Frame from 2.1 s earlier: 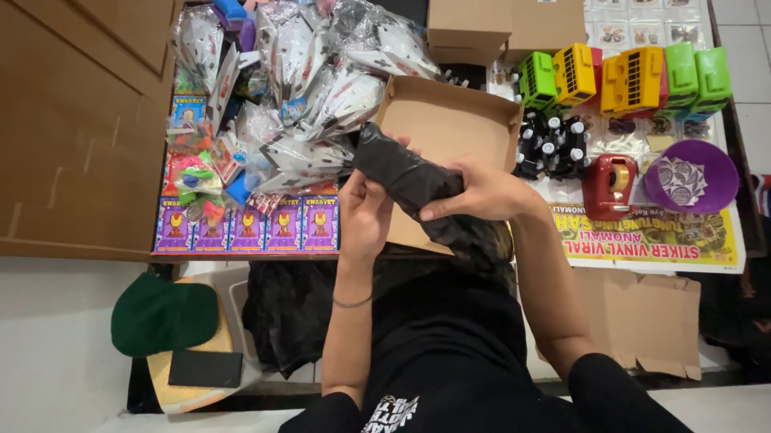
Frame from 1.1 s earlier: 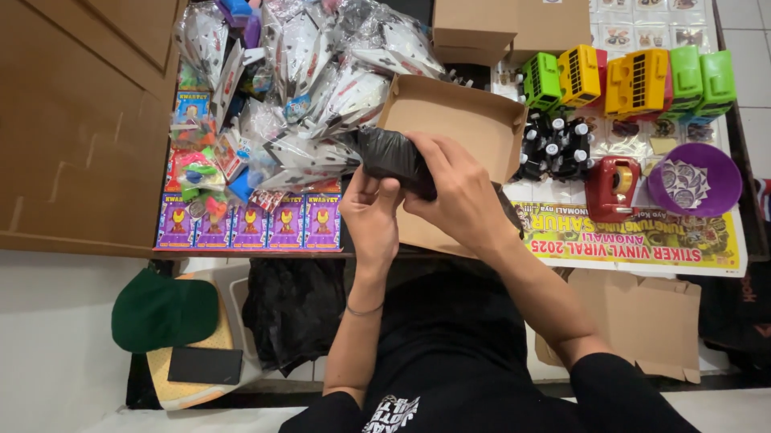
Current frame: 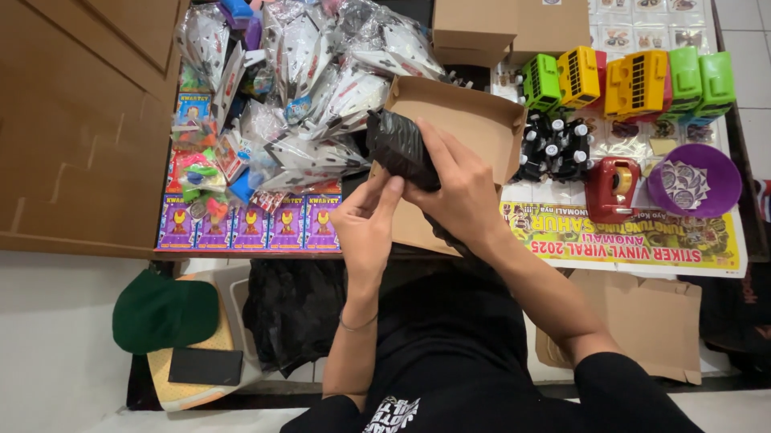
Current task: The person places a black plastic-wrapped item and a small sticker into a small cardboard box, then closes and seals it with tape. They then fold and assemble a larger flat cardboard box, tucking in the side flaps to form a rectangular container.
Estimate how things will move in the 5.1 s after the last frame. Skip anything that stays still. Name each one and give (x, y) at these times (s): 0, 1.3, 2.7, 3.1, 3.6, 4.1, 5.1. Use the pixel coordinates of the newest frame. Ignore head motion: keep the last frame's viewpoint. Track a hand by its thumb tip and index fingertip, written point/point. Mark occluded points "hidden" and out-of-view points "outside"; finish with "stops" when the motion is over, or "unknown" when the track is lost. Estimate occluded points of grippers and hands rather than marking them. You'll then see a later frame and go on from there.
black plastic-wrapped item: (412, 159) (417, 180) (434, 212) (431, 205) (412, 217) (413, 213) (429, 212)
left hand: (403, 181)/(393, 170) (395, 183)/(387, 172) (401, 187)/(406, 184) (425, 221)/(419, 166) (436, 237)/(419, 174) (442, 228)/(421, 171) (434, 210)/(413, 161)
right hand: (401, 172)/(417, 118) (424, 234)/(410, 215) (417, 232)/(417, 189) (414, 231)/(431, 211) (440, 246)/(456, 222) (427, 219)/(431, 203) (424, 189)/(428, 182)

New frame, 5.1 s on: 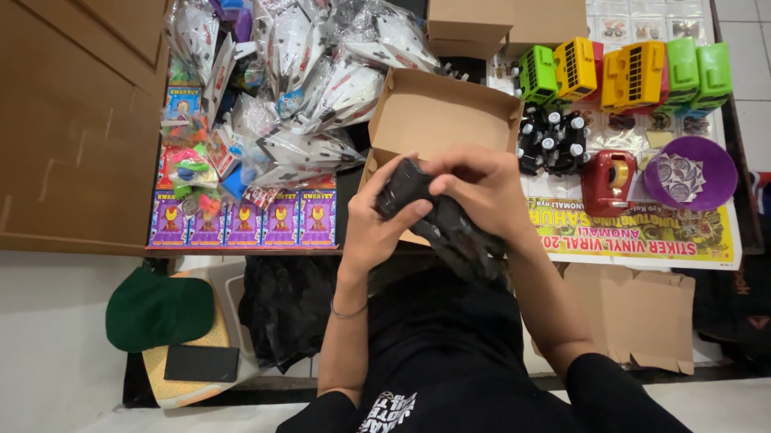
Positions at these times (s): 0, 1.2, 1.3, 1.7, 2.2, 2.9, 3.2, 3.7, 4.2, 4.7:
black plastic-wrapped item: (428, 207) (405, 172) (402, 171) (393, 167) (438, 177) (447, 190) (435, 194) (441, 202) stops
left hand: (433, 205)/(411, 155) (385, 165)/(368, 156) (381, 164)/(365, 156) (376, 171)/(352, 153) (436, 207)/(461, 209) (457, 248)/(384, 185) (452, 226)/(431, 210) (449, 236)/(430, 204) (449, 243)/(398, 187) (449, 241)/(418, 202)
right hand: (423, 184)/(426, 177) (428, 184)/(416, 183) (434, 181)/(414, 178) (436, 175)/(426, 170) (503, 178)/(433, 171) (453, 178)/(444, 182) (432, 195)/(436, 193) (454, 156)/(444, 171) (464, 152)/(451, 162) (462, 154)/(449, 160)

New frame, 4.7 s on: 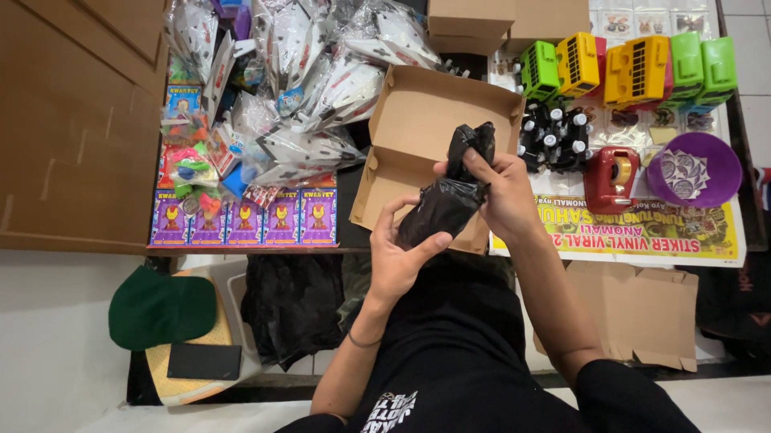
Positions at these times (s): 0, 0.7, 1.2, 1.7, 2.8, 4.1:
black plastic-wrapped item: (447, 201) (442, 203) (432, 200) (423, 212) (419, 208) (427, 206)
left hand: (452, 239)/(421, 199) (439, 231)/(428, 203) (421, 224)/(421, 204) (399, 223)/(427, 200) (393, 217)/(420, 191) (439, 230)/(413, 193)
right hand: (466, 151)/(453, 157) (460, 157)/(468, 182) (463, 157)/(435, 180) (443, 185)/(445, 168) (460, 190)/(445, 157) (464, 165)/(456, 167)

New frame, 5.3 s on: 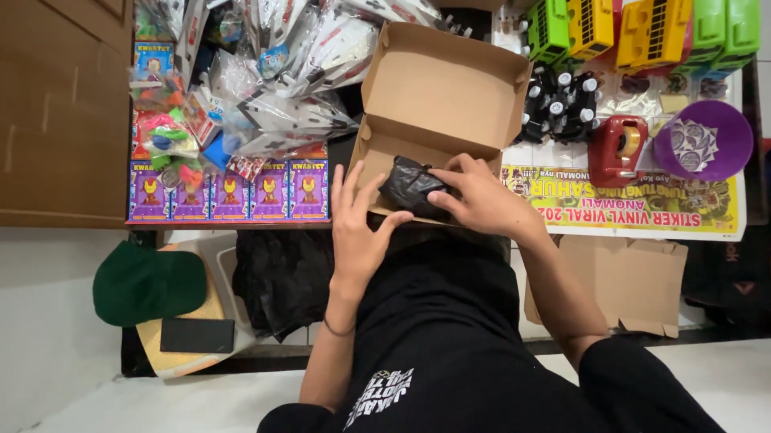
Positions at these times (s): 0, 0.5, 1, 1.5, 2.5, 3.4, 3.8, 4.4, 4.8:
small round-logo sticker: hidden hidden hidden hidden (751, 116) (511, 177) (443, 176) (433, 172) (428, 167)
left hand: (415, 215)/(384, 177) (413, 218)/(393, 183) (428, 225)/(405, 196) (428, 218)/(407, 193) (663, 223)/(688, 198) (472, 171)/(477, 177) (431, 162)/(436, 167) (433, 170)/(432, 167) (435, 157)/(421, 126)
right hand: (431, 198)/(433, 176) (428, 199)/(417, 174) (425, 202)/(418, 174) (438, 186)/(439, 163) (698, 135)/(708, 128) (487, 165)/(481, 167) (451, 162)/(443, 169) (436, 165)/(436, 159) (431, 161)/(436, 139)

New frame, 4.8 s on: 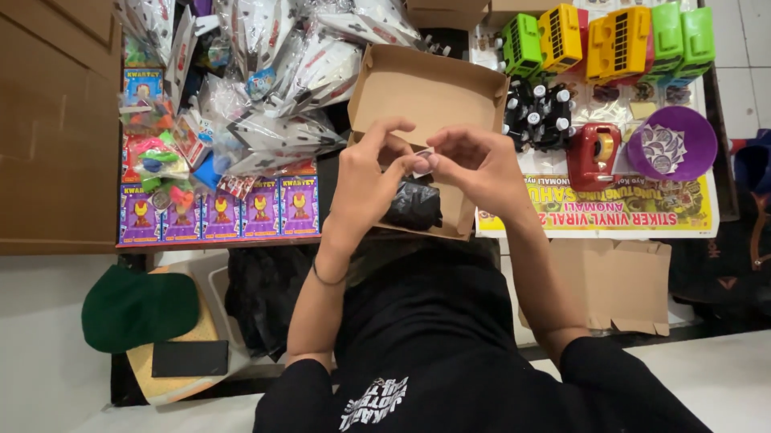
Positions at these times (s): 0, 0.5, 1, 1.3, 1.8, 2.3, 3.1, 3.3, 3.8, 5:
small cardboard box with hinged lid: (422, 143) (422, 142) (427, 138) (425, 140) (425, 140) (425, 140) (417, 137) (418, 142) (407, 148) (406, 186)
small round-logo sticker: (424, 160) (429, 157) (416, 158) (416, 159) (416, 158) (408, 157) (408, 157) (408, 157) (408, 157) hidden
left hand: (430, 158)/(416, 129) (353, 154)/(347, 158) (356, 157)/(355, 167) (357, 159)/(356, 169) (355, 158)/(355, 169) (365, 150)/(350, 158) (345, 124)/(342, 114) (334, 130)/(336, 118) (331, 142)/(329, 117) (346, 233)/(341, 180)
right hand: (426, 164)/(430, 144) (437, 155)/(436, 145) (424, 156)/(426, 149) (422, 159)/(427, 151) (424, 155)/(426, 149) (498, 119)/(503, 129) (486, 119)/(497, 97) (487, 130)/(498, 101) (483, 142)/(477, 101) (464, 230)/(481, 170)

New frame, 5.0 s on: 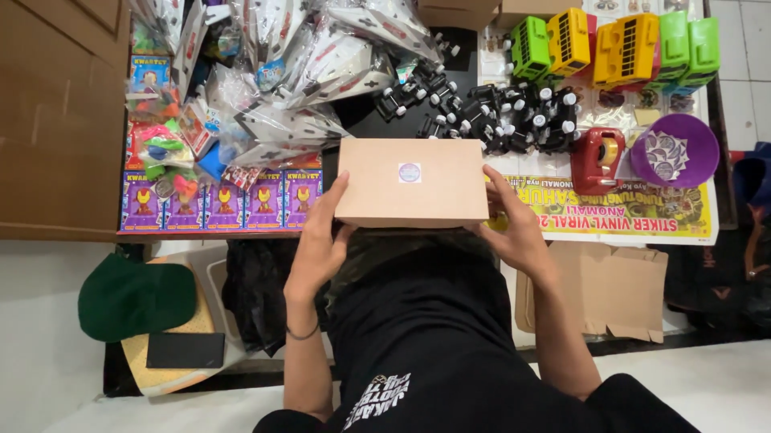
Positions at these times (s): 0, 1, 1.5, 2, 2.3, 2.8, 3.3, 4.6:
small cardboard box with hinged lid: (411, 182) (433, 103) (432, 90) (432, 97) (405, 144) (366, 187) (384, 196) (395, 169)
black toy car with white wheels: (438, 127) hidden hidden hidden hidden (445, 123) (453, 113) (454, 93)
left hand: (351, 226)/(347, 172) (342, 134)/(337, 102) (350, 118)/(332, 104) (362, 121)/(347, 104) (360, 186)/(339, 167) (318, 216)/(301, 204) (335, 220)/(319, 204) (415, 219)/(411, 180)
right hand: (468, 226)/(486, 166) (517, 130)/(548, 68) (514, 118)/(529, 116) (543, 112)/(522, 77) (478, 167)/(479, 155) (438, 137)/(453, 92) (445, 120)/(448, 91) (634, 169)/(630, 156)

